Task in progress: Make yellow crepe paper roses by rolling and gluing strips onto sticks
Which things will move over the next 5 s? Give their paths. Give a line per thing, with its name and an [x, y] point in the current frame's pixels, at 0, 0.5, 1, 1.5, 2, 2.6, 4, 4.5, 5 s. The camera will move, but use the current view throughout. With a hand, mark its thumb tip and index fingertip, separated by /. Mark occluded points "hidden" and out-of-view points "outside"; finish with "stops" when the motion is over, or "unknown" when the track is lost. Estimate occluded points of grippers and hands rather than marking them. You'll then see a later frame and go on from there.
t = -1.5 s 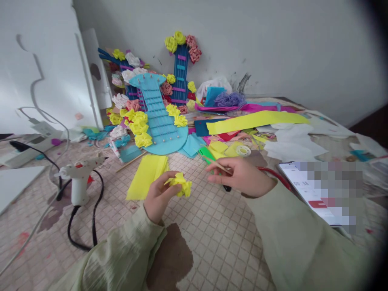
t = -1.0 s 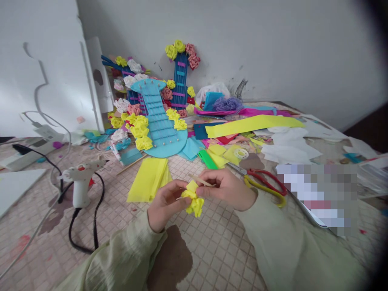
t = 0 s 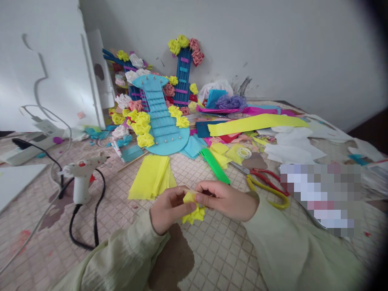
yellow crepe paper rose: [193, 210] [192, 206] [191, 201] [191, 199] [191, 198] [189, 192] [187, 199] [188, 193] [189, 195]
left hand: [200, 207]/[198, 202] [197, 200]/[193, 200] [199, 206]/[192, 202] [192, 190]/[185, 199] [199, 197]/[192, 197] [189, 188]/[184, 191] [190, 188]/[194, 185] [193, 193]/[194, 186] [192, 192]/[194, 191]
right hand: [192, 200]/[199, 204] [193, 198]/[200, 202] [195, 197]/[197, 201] [194, 191]/[198, 196] [193, 193]/[196, 197] [194, 190]/[197, 195] [196, 187]/[188, 185] [195, 187]/[192, 182] [193, 190]/[193, 185]

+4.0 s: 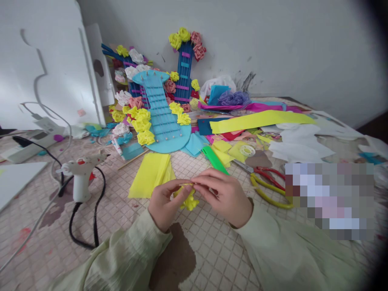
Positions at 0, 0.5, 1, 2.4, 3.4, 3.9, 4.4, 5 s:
yellow crepe paper rose: [189, 199] [189, 192] [190, 194] [190, 194] [194, 186] [193, 188] [191, 189] [194, 186]
thin wooden stick: [196, 185] [199, 184] [202, 187] [197, 187] [212, 180] [211, 182] stops
white hot glue gun: [82, 171] [82, 171] [82, 171] [82, 171] [82, 171] [53, 172] [135, 245] [172, 229]
left hand: [191, 187]/[195, 184] [195, 193]/[195, 185] [193, 191]/[196, 190] [190, 187]/[191, 190] [76, 181]/[44, 177] [75, 180]/[67, 182] [132, 253]/[145, 220] [157, 237]/[165, 220]
right hand: [198, 186]/[190, 184] [196, 186]/[193, 181] [195, 189]/[194, 184] [197, 189]/[189, 190] [203, 180]/[199, 185] [202, 182]/[196, 185] stops

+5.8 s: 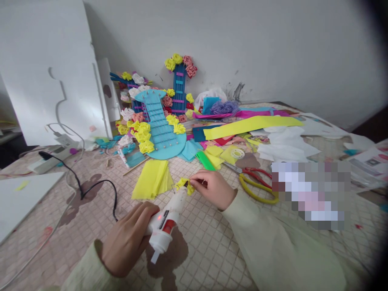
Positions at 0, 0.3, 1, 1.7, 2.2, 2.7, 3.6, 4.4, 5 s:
white hot glue gun: [169, 220] [168, 219] [166, 220] [139, 210] [89, 177] [94, 179] stops
left hand: [154, 225]/[160, 217] [153, 224]/[160, 216] [151, 224]/[158, 217] [133, 214]/[136, 201] [104, 182]/[96, 184] [86, 207]/[57, 191] [189, 187]/[186, 187] [186, 189]/[185, 185] [185, 189]/[185, 185]
right hand: [191, 181]/[187, 184] [191, 181]/[188, 184] [192, 181]/[188, 184] [193, 179]/[190, 184] [194, 180]/[190, 184] [192, 182]/[188, 186] [191, 183]/[186, 185] [190, 187]/[183, 185] [189, 189]/[185, 187]

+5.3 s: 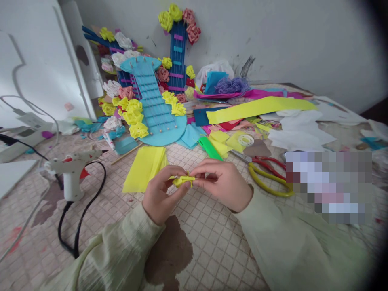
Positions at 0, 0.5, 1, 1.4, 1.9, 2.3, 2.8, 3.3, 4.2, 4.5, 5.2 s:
yellow crepe paper rose: [183, 181] [184, 181] [186, 181] [178, 170] [186, 175] [185, 175] [184, 179] [186, 182] [181, 178] [183, 177] [180, 182]
thin wooden stick: [203, 179] [204, 179] [205, 178] [211, 166] [244, 171] [243, 171] [239, 170] [236, 171] [238, 171] [239, 171] [234, 172]
left hand: [189, 183]/[189, 179] [191, 186]/[190, 178] [191, 187]/[190, 178] [177, 167]/[176, 166] [186, 180]/[183, 168] [186, 179]/[183, 172] [187, 180]/[184, 176] [184, 179]/[182, 177] [179, 172]/[179, 174] [181, 178]/[181, 173] [183, 180]/[182, 177]
right hand: [193, 181]/[188, 179] [195, 180]/[189, 179] [195, 180]/[191, 177] [202, 168]/[198, 164] [188, 185]/[185, 170] [188, 183]/[187, 174] [190, 186]/[187, 178] [190, 188]/[184, 183] [189, 180]/[186, 170] [187, 184]/[186, 172] [184, 188]/[186, 183]

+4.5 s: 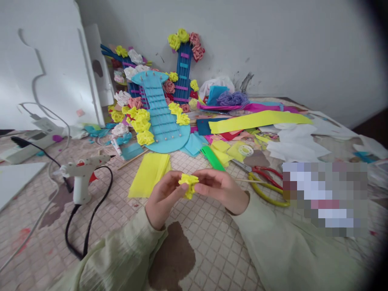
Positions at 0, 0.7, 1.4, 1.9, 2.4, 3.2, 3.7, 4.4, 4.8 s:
yellow crepe paper rose: [189, 184] [185, 188] [187, 190] [188, 193] [189, 192] [190, 194] [190, 190] [189, 192] [188, 184]
right hand: [193, 190]/[191, 179] [189, 195]/[191, 190] [191, 192]/[190, 189] [192, 195]/[192, 194] [192, 194]/[190, 192] [194, 196]/[192, 194] [193, 192]/[191, 188] [194, 186]/[195, 180] [193, 186]/[192, 179]

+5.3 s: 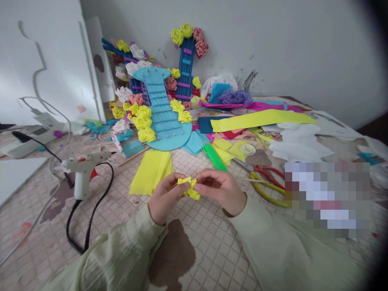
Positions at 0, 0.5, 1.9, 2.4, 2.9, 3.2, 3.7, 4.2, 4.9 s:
yellow crepe paper rose: [189, 188] [189, 200] [189, 189] [189, 188] [187, 190] [187, 190] [186, 195] [188, 196] [184, 182]
left hand: [192, 183]/[186, 181] [190, 192]/[187, 189] [193, 184]/[192, 182] [190, 182]/[187, 183] [193, 185]/[191, 181] [190, 182]/[188, 182] [191, 184]/[190, 182] [190, 184]/[195, 182] [185, 177]/[184, 173]
right hand: [194, 189]/[195, 183] [194, 198]/[193, 197] [193, 191]/[195, 185] [192, 190]/[195, 185] [192, 190]/[195, 188] [192, 190]/[193, 189] [194, 194]/[190, 196] [195, 194]/[193, 196] [189, 193]/[191, 187]

